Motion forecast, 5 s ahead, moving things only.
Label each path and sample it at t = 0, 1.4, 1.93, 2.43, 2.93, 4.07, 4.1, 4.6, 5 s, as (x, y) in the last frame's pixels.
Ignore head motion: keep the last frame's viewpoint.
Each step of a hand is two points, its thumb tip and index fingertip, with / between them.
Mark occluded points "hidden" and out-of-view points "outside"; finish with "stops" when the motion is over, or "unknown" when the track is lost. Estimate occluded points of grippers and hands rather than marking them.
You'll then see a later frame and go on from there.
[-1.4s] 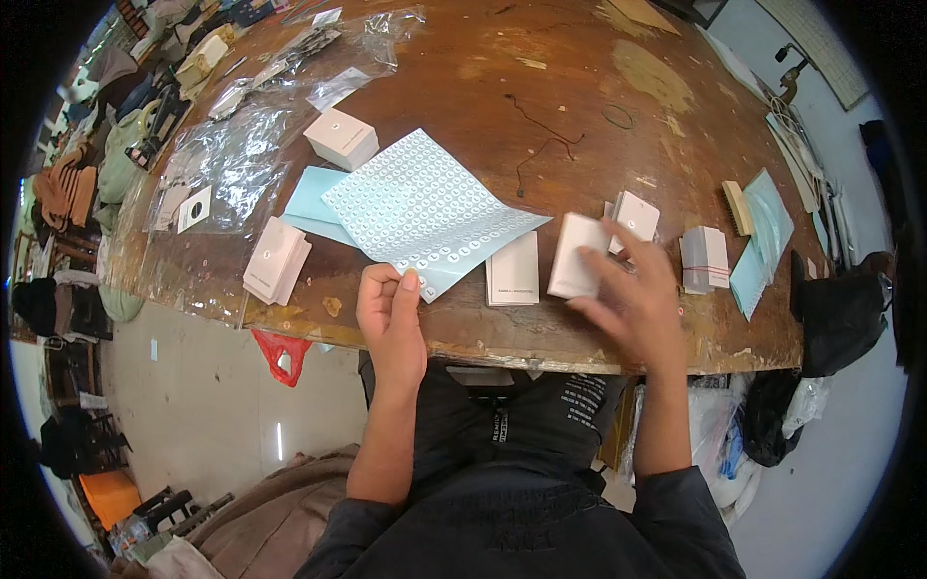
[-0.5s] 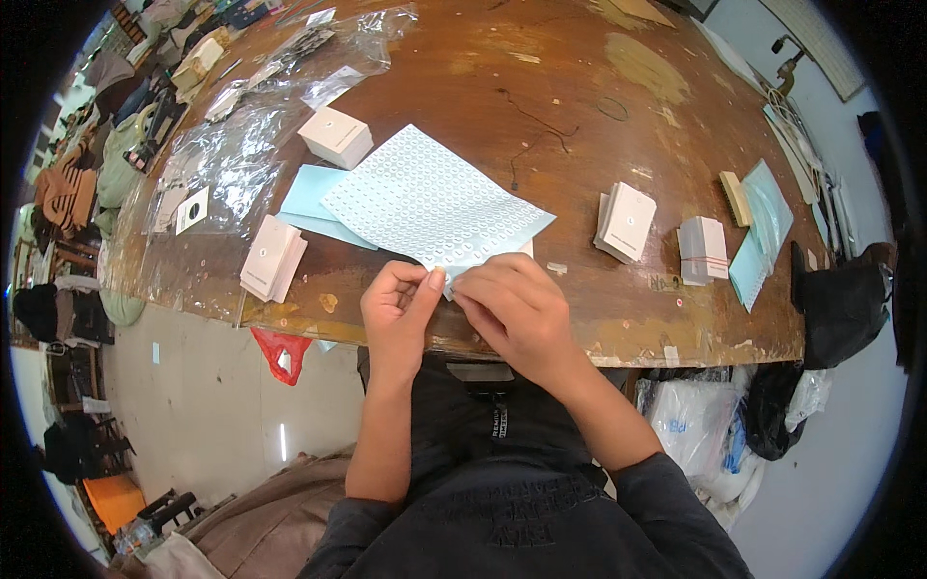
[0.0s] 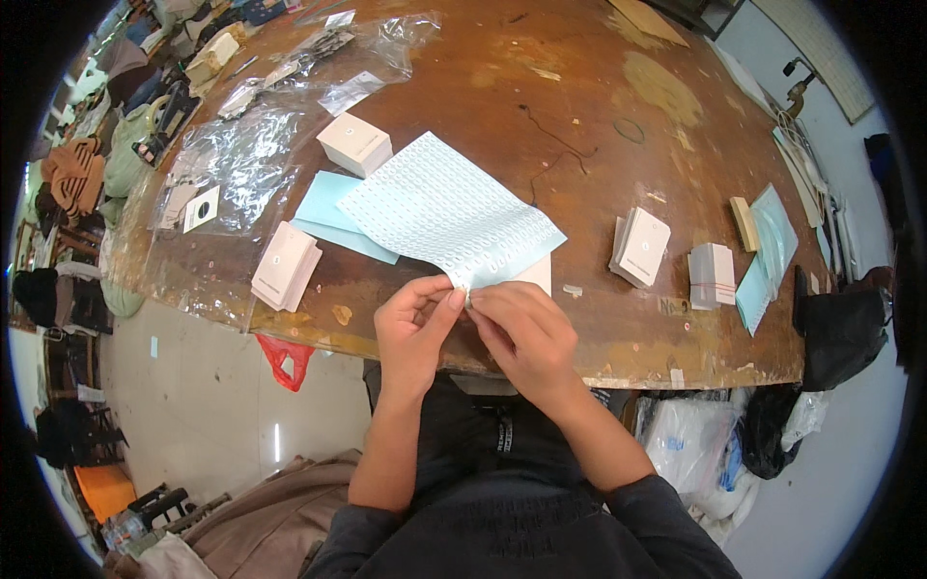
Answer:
pink tag card: (525, 282) (525, 282) (525, 282) (526, 278) (643, 243) stops
left hand: (458, 294)/(454, 278) (433, 283)/(432, 278) (436, 284)/(435, 281) (436, 282)/(435, 280) (436, 282)/(437, 278) (457, 302)/(442, 269) (457, 303)/(441, 268) (461, 302)/(434, 255) (433, 287)/(390, 249)
right hand: (478, 314)/(482, 300) (546, 285)/(548, 275) (534, 304)/(541, 266) (535, 315)/(534, 276) (634, 281)/(646, 244) (474, 298)/(473, 286) (474, 299)/(472, 287) (478, 290)/(474, 281) (544, 284)/(542, 277)

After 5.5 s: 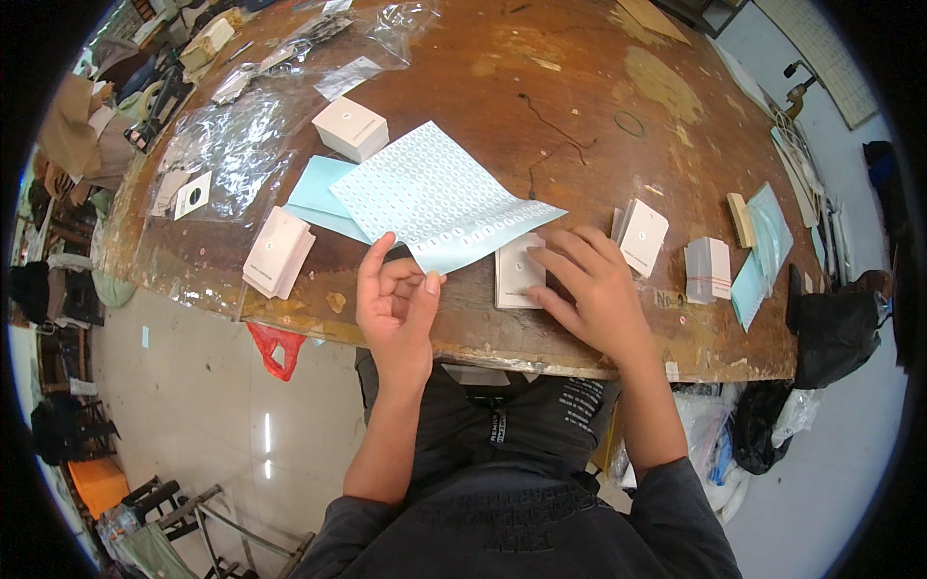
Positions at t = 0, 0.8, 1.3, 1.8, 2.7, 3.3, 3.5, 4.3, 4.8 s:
light blue sticker sheet: (433, 198) (435, 199) (428, 199) (438, 210) (426, 216) (422, 227) (409, 234) stops
pink tag card: (520, 269) (522, 269) (638, 234) (642, 239) (642, 239) (642, 239) (642, 239) (642, 239) hidden
pink tag card: hidden hidden (523, 268) (523, 268) (523, 268) (523, 268) (523, 268) (525, 269) (644, 238)
left hand: (433, 277)/(388, 234) (432, 276)/(390, 233) (424, 274)/(383, 233) (429, 287)/(382, 231) (418, 295)/(419, 291) (369, 291)/(367, 278) (341, 293)/(338, 281) (346, 294)/(343, 274) (349, 294)/(346, 271)
right hand: (536, 294)/(542, 258) (531, 305)/(526, 276) (631, 275)/(644, 240) (521, 305)/(520, 276) (450, 299)/(449, 286) (543, 268)/(548, 259) (540, 285)/(537, 271) (537, 315)/(536, 266) (638, 274)/(651, 237)

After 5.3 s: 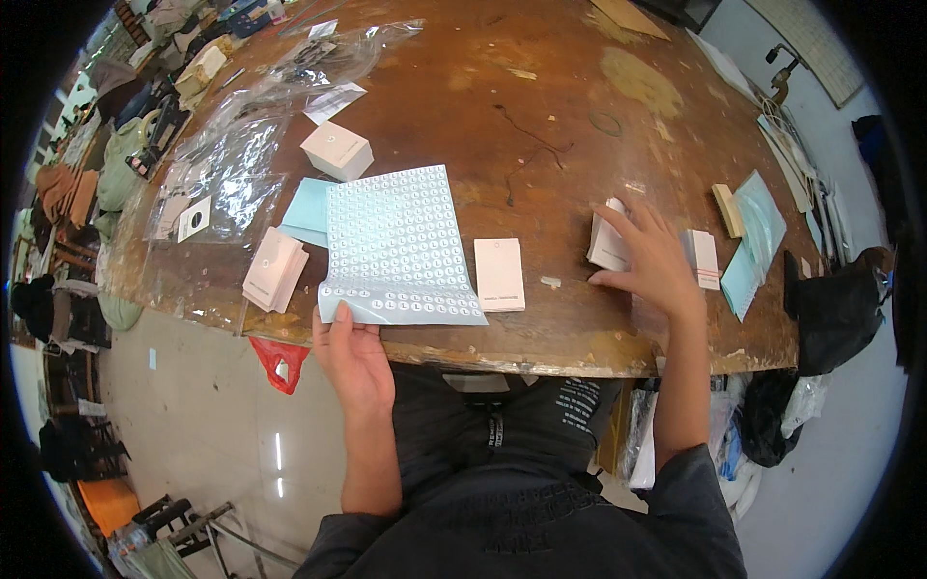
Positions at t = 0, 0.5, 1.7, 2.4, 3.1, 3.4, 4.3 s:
left hand: (340, 307)/(337, 286) (344, 302)/(345, 292) (377, 314)/(368, 292) (391, 321)/(370, 298) (339, 321)/(326, 288) stops
right hand: (602, 275)/(600, 206) (609, 267)/(599, 199) (426, 327)/(423, 310) (411, 318)/(405, 305) (513, 294)/(508, 282) (514, 311)/(506, 262) (512, 310)/(499, 283)

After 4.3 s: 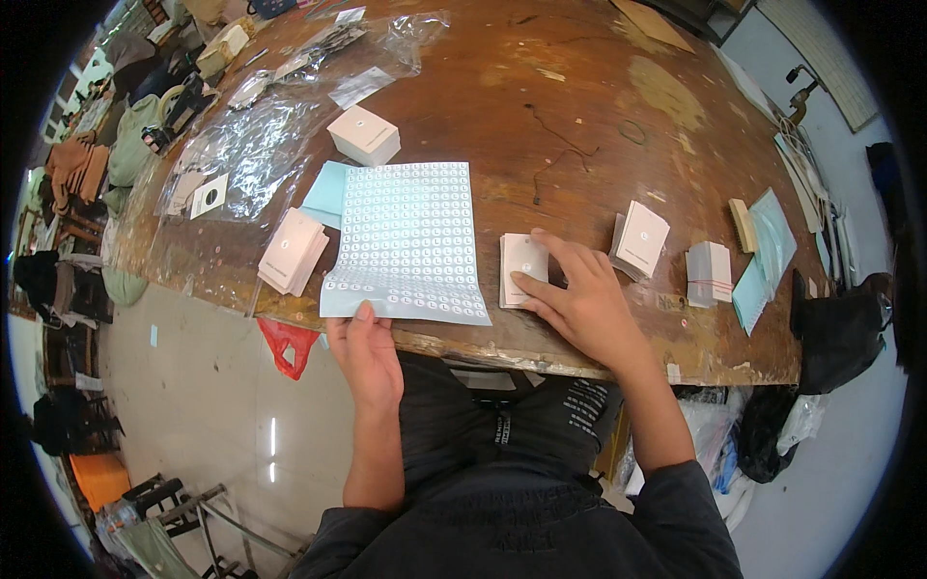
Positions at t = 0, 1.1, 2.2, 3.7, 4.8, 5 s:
small stack of pink tags: (521, 271) (521, 271) (521, 271) (521, 271) (526, 268) (631, 284)
pink tag card: (527, 268) (637, 240) (637, 240) hidden hidden hidden
pink tag card: hidden (517, 265) (517, 265) (585, 246) (643, 237) (643, 237)
left hand: (362, 306)/(350, 274) (386, 315)/(375, 286) (407, 316)/(383, 288) (393, 312)/(369, 284) (505, 274)/(477, 239) (586, 306)/(557, 240)
right hand: (532, 308)/(521, 280) (429, 318)/(424, 299) (482, 289)/(482, 279) (581, 284)/(586, 243) (529, 286)/(539, 245) (633, 298)/(650, 265)

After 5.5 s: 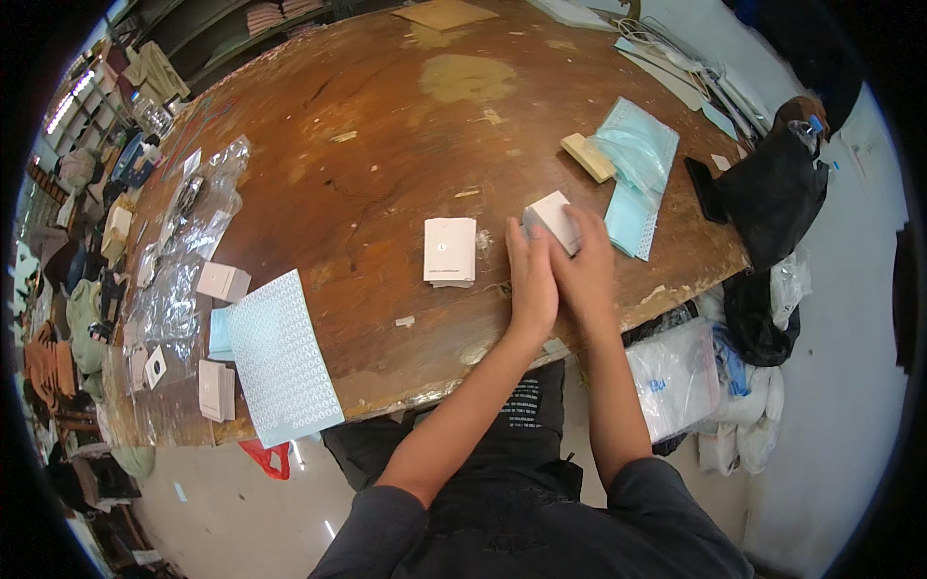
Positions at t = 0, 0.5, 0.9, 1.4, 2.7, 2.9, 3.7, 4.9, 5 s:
light blue sticker sheet: (281, 359) (281, 359) (281, 359) (281, 359) (372, 359) (450, 327) (649, 148) (645, 129) (645, 129)
small stack of pink tags: (552, 219) (544, 220) (590, 225) (714, 222) stops
tag stack with red rubber band: (550, 234) (541, 244) (582, 247) (706, 231) stops
left hand: (536, 228)/(519, 216) (518, 236)/(533, 225) (560, 243)/(558, 223) (671, 276)/(671, 241) (425, 407)/(439, 381) (488, 409)/(505, 375) (528, 404)/(539, 375) (376, 399)/(366, 374) (374, 397)/(363, 372)
right hand: (549, 237)/(567, 208) (537, 259)/(547, 212) (574, 261)/(597, 212) (697, 246)/(722, 214) (419, 340)/(416, 297) (509, 292)/(497, 287) (609, 197)/(615, 155) (448, 141)/(446, 139) (454, 138)/(452, 136)

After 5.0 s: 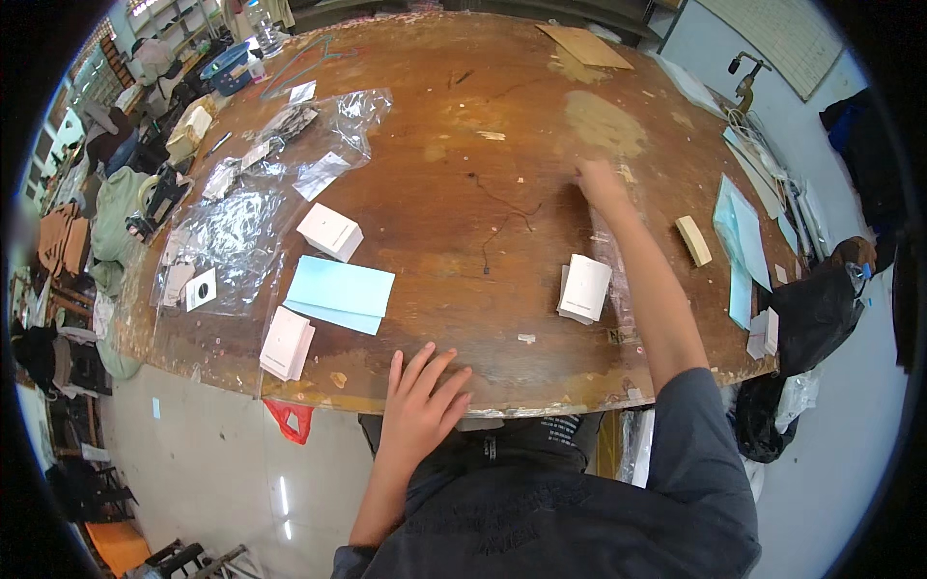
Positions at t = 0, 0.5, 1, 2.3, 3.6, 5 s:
thick stack of pink tags: (584, 288) (584, 288) (577, 282) (414, 345) (409, 358) (390, 324)
black string: (488, 240) (488, 240) (488, 240) (465, 303) hidden (484, 340)
left hand: (469, 393)/(468, 368) (502, 374)/(505, 349) (483, 390)/(484, 366) (433, 353)/(426, 331) (437, 352)/(430, 341) (425, 326)/(398, 301)
right hand: (587, 174)/(585, 170) (582, 310)/(586, 254) (573, 312)/(573, 260) (469, 322)/(467, 315) (454, 330)/(456, 331) (483, 292)/(486, 287)

